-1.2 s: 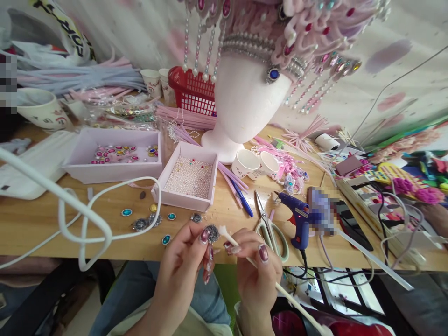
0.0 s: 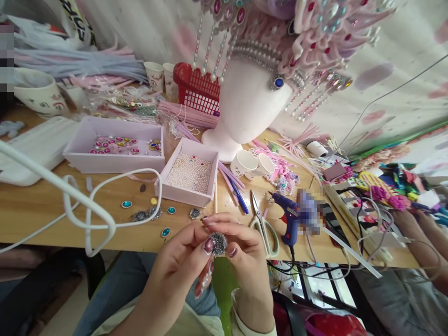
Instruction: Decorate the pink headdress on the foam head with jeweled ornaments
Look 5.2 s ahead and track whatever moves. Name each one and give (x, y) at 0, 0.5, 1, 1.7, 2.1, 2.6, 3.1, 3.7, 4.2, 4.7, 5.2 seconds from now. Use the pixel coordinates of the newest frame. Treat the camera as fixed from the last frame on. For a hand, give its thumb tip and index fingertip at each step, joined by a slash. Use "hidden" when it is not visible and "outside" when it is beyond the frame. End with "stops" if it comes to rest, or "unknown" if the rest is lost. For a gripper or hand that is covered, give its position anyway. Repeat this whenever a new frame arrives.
silver ornament setting: (218, 245) (224, 249) (210, 238) (209, 236) (212, 237) (224, 229) (225, 229) (212, 233) (212, 241) (199, 249) (200, 233)
left hand: (213, 238)/(212, 257) (221, 240)/(224, 254) (210, 228)/(213, 256) (212, 230)/(207, 238) (210, 230)/(209, 250) (187, 215)/(188, 237) (203, 216)/(213, 224) (207, 223)/(204, 247) (195, 234)/(210, 226) (208, 253)/(214, 237) (166, 213)/(179, 190)
right hand: (224, 252)/(212, 227) (218, 265)/(211, 234) (209, 247)/(204, 231) (207, 246)/(201, 228) (212, 245)/(206, 226) (221, 235)/(220, 220) (233, 225)/(213, 232) (219, 231)/(209, 247) (220, 237)/(209, 253) (212, 243)/(203, 255) (205, 232)/(199, 244)

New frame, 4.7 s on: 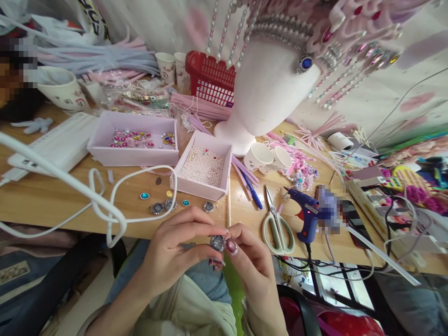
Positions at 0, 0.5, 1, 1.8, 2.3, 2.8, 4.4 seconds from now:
silver ornament setting: (217, 244) (216, 228) (209, 220) (208, 224) stops
blue oval gem: (186, 203) (186, 203) (185, 206) (207, 229) (191, 216) (199, 224) (209, 226)
blue hot glue gun: (309, 209) (309, 209) (309, 209) (309, 209) (311, 210) (359, 236) (324, 253)
left hand: (225, 248)/(231, 233) (182, 207)/(194, 184) (185, 203)/(187, 204) (207, 228)/(206, 228) (185, 217)/(195, 208) (196, 222)/(196, 214) (202, 230)/(212, 228)
right hand: (229, 239)/(220, 249) (220, 227)/(214, 238) (210, 219)/(209, 233) (244, 242)/(239, 249) (303, 219)/(326, 225) (331, 226)/(319, 231) (311, 253)/(307, 239)

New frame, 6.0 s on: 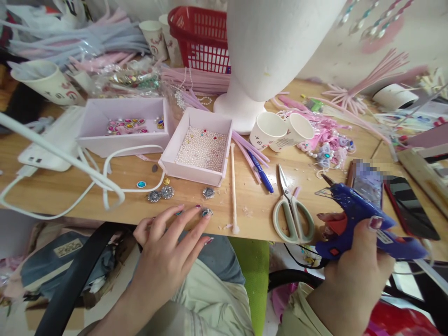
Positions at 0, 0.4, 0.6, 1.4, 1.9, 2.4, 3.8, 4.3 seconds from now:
silver ornament setting: (208, 193) (208, 193) (208, 193) (197, 193) (192, 211) stops
blue oval gem: (178, 214) (178, 214) (178, 214) (178, 214) (178, 214) (177, 210) (158, 209) (169, 217)
blue hot glue gun: (358, 217) (356, 215) (358, 216) hidden hidden (301, 240) (248, 246) (252, 244)
left hand: (202, 234)/(211, 217) (198, 230)/(211, 217) (186, 222)/(202, 216) (196, 192)/(196, 192) (186, 211)/(192, 206) (177, 208)/(179, 209) (166, 211)/(165, 202) (177, 220)/(164, 195)

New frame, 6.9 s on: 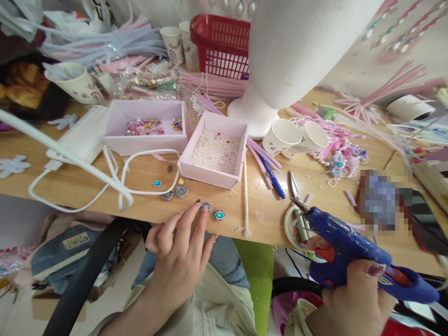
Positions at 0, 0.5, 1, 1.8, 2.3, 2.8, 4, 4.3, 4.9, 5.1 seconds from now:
silver ornament setting: (206, 207) (206, 207) (204, 210) (205, 213) (206, 214) (203, 215) (211, 238) (215, 236) (215, 239) (213, 240)
blue oval gem: (205, 208) (206, 210) (204, 211) (205, 213) (205, 214) (202, 215) (214, 240) stops
blue hot glue gun: (348, 243) hidden hidden (351, 215) stops
left hand: (207, 235)/(208, 208) (202, 229)/(208, 210) (201, 217)/(202, 201) (202, 217)/(200, 208) (200, 214)/(203, 212) (199, 216)/(203, 212) (210, 246)/(218, 226) (213, 238)/(223, 225) (213, 231)/(226, 222) (211, 234)/(217, 232)

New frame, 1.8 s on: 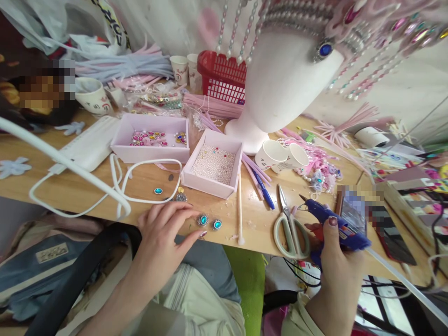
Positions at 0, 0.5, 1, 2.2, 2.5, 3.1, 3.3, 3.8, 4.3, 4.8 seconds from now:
silver ornament setting: (217, 225) (217, 225) (217, 225) (217, 225) (217, 225) (217, 225) (217, 225) (217, 225) (219, 230) (221, 238)
silver ornament setting: (203, 220) (203, 222) (202, 222) (214, 238) (216, 238) (216, 240) (215, 241) (203, 219) (200, 212) (199, 212)
blue oval gem: (217, 225) (217, 225) (217, 225) (217, 225) (217, 225) (217, 225) (217, 225) (217, 225) (220, 231) (223, 239)
blue oval gem: (203, 220) (203, 222) (201, 222) (216, 240) (218, 240) (218, 240) (216, 239) (203, 219) (201, 212) (199, 212)
left hand: (200, 224)/(198, 216) (198, 222)/(200, 220) (198, 223)/(202, 219) (213, 246)/(219, 229) (215, 239)/(221, 230) (215, 233)/(225, 227) (214, 235)/(216, 236) (197, 214)/(197, 208) (200, 217)/(205, 209) (220, 235)/(222, 245)
right hand: (329, 218)/(315, 223) (318, 214)/(315, 219) (258, 275)/(267, 279) (218, 252)/(218, 241) (227, 252)/(217, 240) (233, 253)/(225, 238) (223, 256)/(212, 244) (229, 233)/(233, 221) (222, 231)/(222, 224) (225, 242)/(227, 234)

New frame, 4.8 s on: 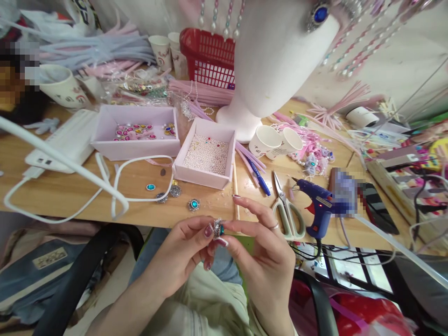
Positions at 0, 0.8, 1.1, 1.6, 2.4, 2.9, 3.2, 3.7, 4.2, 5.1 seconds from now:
silver ornament setting: (218, 229) (223, 231) (222, 236) (221, 233) (222, 230) (221, 228) (223, 229) (223, 231) (229, 241) (226, 239)
blue oval gem: (221, 230) (225, 232) (224, 237) (222, 233) (222, 230) (221, 228) (224, 229) (223, 232) (231, 244) (227, 240)
left hand: (217, 226)/(220, 235) (223, 231)/(227, 239) (219, 231)/(224, 249) (217, 227)/(227, 236) (216, 220)/(226, 235) (213, 220)/(226, 227) (215, 221)/(224, 235) (218, 229)/(221, 235) (232, 250)/(233, 243) (228, 246)/(234, 236)
right hand: (223, 232)/(224, 225) (229, 236)/(229, 231) (233, 235)/(227, 241) (241, 236)/(236, 236) (233, 229)/(228, 229) (224, 228)/(223, 223) (219, 234)/(223, 225) (223, 233)/(225, 229) (237, 240)/(233, 241) (233, 234)/(230, 220)

